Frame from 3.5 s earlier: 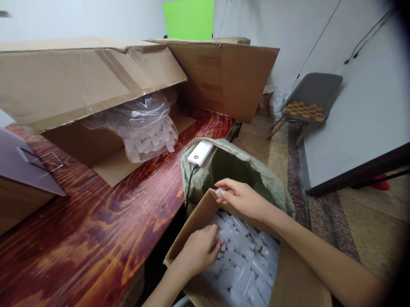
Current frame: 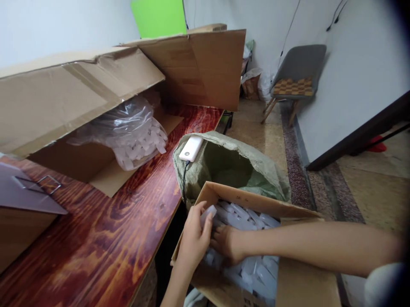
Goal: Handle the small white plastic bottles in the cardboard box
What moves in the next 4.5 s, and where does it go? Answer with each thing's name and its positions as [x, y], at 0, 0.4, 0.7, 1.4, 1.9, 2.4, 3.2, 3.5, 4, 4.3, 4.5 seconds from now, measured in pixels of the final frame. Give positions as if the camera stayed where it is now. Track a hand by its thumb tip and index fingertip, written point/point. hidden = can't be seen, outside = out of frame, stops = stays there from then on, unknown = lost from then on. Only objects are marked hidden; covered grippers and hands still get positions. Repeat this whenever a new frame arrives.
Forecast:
small white plastic bottle: [208, 215] [201, 209] [187, 204] [180, 202] [191, 204] [196, 208] [194, 207] [192, 209] [228, 169] [225, 172] [223, 168]
left hand: [208, 216]/[207, 205] [200, 216]/[205, 199] [187, 213]/[192, 198] [185, 200]/[172, 199] [184, 200]/[186, 210] [183, 200]/[185, 216] [180, 197]/[187, 214] [177, 204]/[188, 210] [227, 221]/[226, 214] stops

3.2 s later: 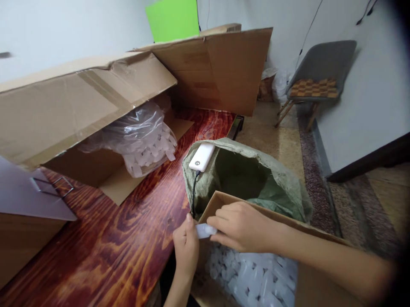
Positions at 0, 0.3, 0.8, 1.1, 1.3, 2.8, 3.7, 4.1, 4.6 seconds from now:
small white plastic bottle: [205, 230] [203, 233] [245, 188] [241, 191] [239, 187] hidden hidden hidden hidden
small white plastic bottle: hidden hidden hidden hidden hidden [204, 237] [205, 273] outside [237, 278]
small white plastic bottle: hidden hidden hidden hidden hidden [193, 258] [184, 293] [185, 297] [188, 303]
left hand: [189, 217]/[197, 236] [186, 226]/[198, 231] [240, 245]/[240, 236] [237, 239]/[237, 231] [237, 240]/[236, 233] [197, 229]/[200, 229] [201, 260]/[199, 254] unknown
right hand: [212, 242]/[212, 227] [209, 237]/[216, 234] [231, 169]/[234, 180] [227, 172]/[225, 178] [228, 169]/[229, 181] [229, 251]/[208, 242] outside/[234, 257] outside [252, 282]/[253, 275]

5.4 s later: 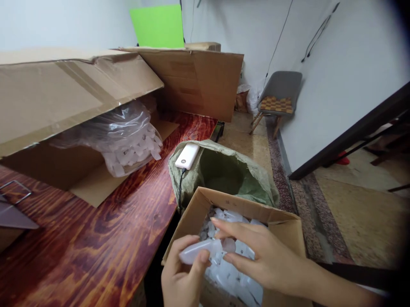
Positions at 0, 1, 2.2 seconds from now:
small white plastic bottle: [201, 251] [215, 264] [234, 294]
left hand: [204, 247]/[195, 242] [215, 237]/[214, 263] [211, 282]/[217, 256]
right hand: [227, 257]/[212, 220] [238, 286]/[223, 278] [247, 285]/[254, 281]

